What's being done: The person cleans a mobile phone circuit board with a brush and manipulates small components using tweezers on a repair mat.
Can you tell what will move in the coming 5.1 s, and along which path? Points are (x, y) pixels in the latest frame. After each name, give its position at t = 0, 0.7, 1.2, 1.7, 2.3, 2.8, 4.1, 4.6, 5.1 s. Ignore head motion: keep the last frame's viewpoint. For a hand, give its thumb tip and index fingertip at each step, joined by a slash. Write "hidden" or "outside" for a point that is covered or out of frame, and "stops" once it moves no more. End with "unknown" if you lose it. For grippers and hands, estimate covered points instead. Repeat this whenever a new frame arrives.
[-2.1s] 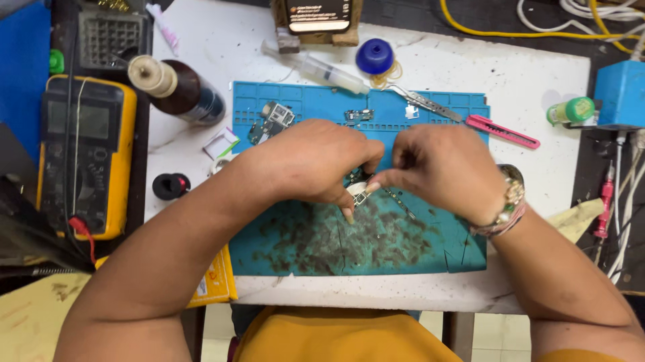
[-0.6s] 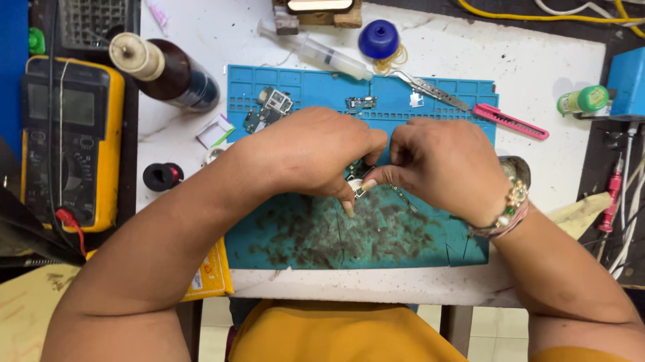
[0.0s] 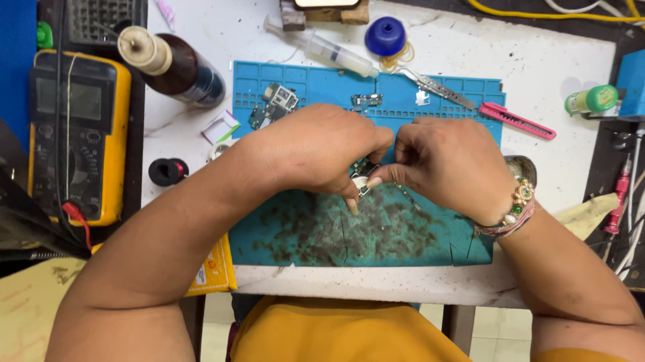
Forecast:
yellow and white toothbrush: (360, 182) (372, 180) (361, 185) (364, 180) (361, 182) (380, 173) (365, 183) stops

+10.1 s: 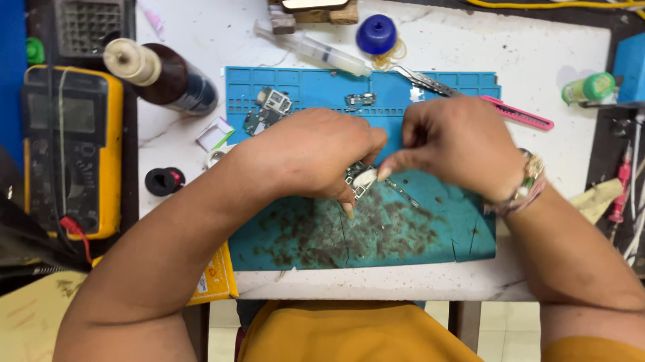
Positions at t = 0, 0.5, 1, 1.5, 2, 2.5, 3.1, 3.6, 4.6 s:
yellow and white toothbrush: (367, 177) (357, 185) (369, 176) (367, 187) (430, 59) (455, 60) stops
curved metal tweezers: (427, 82) (427, 82) (427, 82) (427, 82) (427, 82) (412, 77) (429, 107) (435, 120) (399, 144)
left hand: (347, 208)/(365, 159) (346, 208)/(364, 158) (337, 195)/(363, 162) (335, 199)/(361, 164) (337, 197)/(362, 157) (341, 202)/(363, 158) (345, 202)/(351, 155) (347, 204)/(353, 152) (352, 201)/(353, 150)
right hand: (382, 179)/(416, 153) (377, 185)/(410, 158) (386, 179)/(424, 155) (386, 187)/(416, 158) (444, 78)/(453, 68) (421, 82)/(428, 78) (418, 136)/(415, 92) (398, 139)/(402, 126) (377, 169)/(377, 161)

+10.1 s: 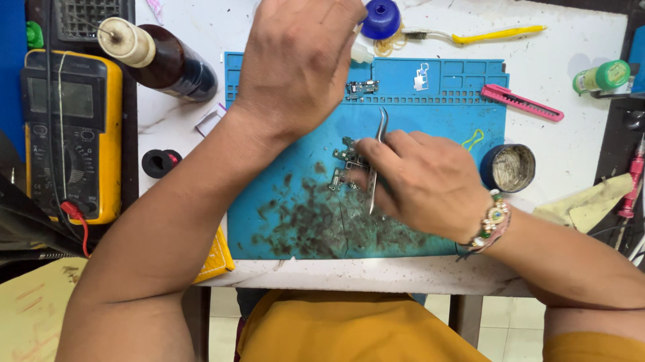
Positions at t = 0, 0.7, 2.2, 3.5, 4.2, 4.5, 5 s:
curved metal tweezers: (376, 166) (379, 171) (439, 136) (414, 130) stops
green phone circuit board with long narrow arm: (352, 161) (351, 149) (358, 141) stops
left hand: (344, 36)/(359, 15) (320, 24)/outside (338, 140)/(344, 112) (338, 166)/(345, 123) (339, 165)/(346, 123) (339, 166)/(348, 122) (344, 145)/(345, 110)
right hand: (362, 182)/(361, 148) (350, 191)/(360, 157) (399, 117)/(403, 112) (378, 140)/(383, 130) stops

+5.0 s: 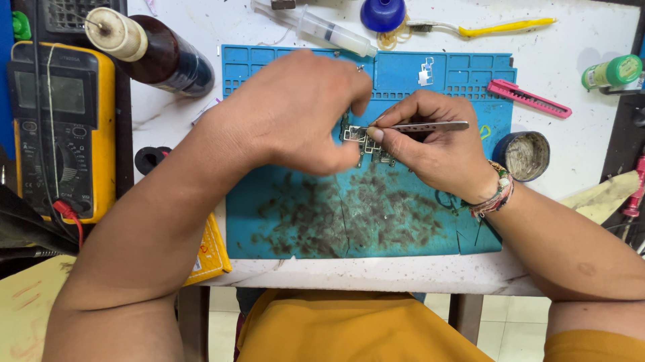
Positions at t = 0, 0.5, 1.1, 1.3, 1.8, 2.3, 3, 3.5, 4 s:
left hand: (347, 142)/(348, 106) outside/(286, 4) (340, 156)/(342, 105) stops

